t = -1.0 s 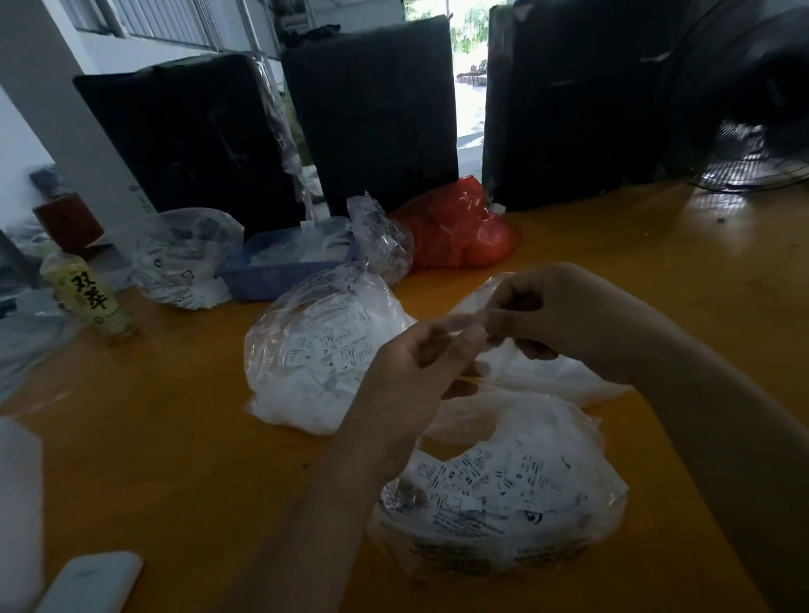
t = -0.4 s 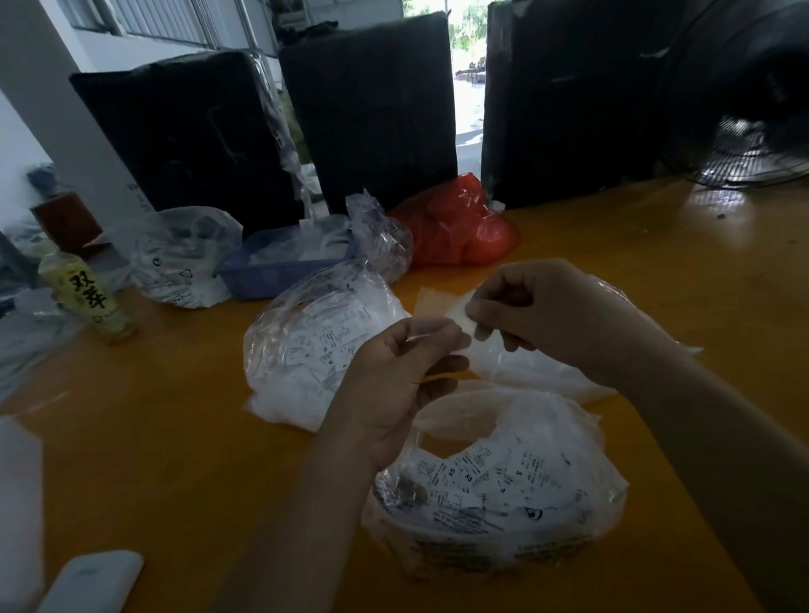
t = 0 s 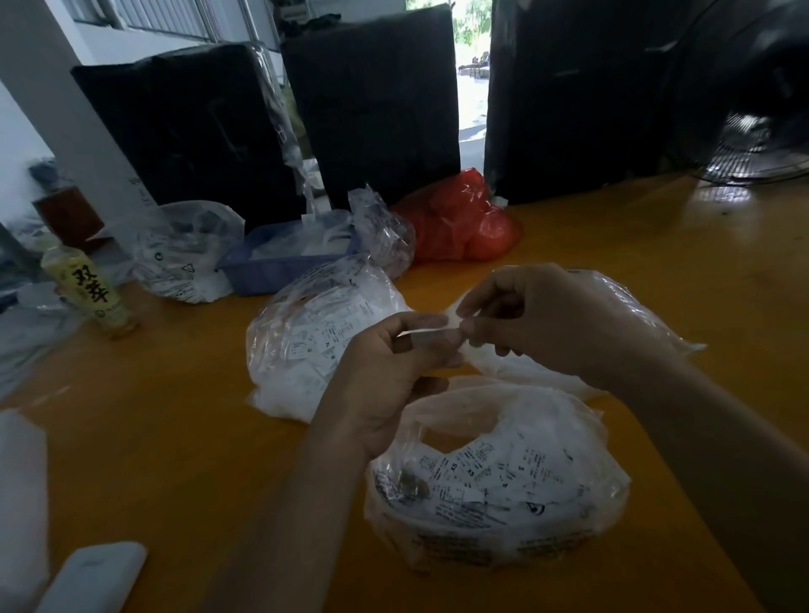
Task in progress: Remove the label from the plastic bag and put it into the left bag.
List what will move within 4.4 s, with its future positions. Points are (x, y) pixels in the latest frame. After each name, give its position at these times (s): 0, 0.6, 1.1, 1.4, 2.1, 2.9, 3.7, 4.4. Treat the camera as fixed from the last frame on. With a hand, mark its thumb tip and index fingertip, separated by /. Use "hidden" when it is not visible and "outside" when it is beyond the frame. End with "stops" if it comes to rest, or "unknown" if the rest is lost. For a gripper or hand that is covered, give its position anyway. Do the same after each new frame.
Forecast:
small clear plastic pouch: (440, 331) (429, 318) (432, 321) (434, 323) (444, 328) (446, 325) (451, 334) (432, 337)
small white printed label: hidden hidden (479, 324) (493, 275) (478, 318) (484, 303) (470, 326) (432, 342)
left hand: (459, 332)/(448, 317) (429, 327)/(418, 314) (425, 319)/(433, 313) (428, 324)/(433, 311) (446, 322)/(448, 311) (448, 320)/(447, 310) (449, 320)/(452, 309) (429, 308)/(432, 306)
right hand: (460, 325)/(462, 314) (479, 463)/(466, 437) (473, 333)/(482, 330) (495, 276)/(483, 260) (472, 313)/(456, 303) (481, 301)/(479, 287) (473, 307)/(454, 297) (439, 303)/(432, 303)

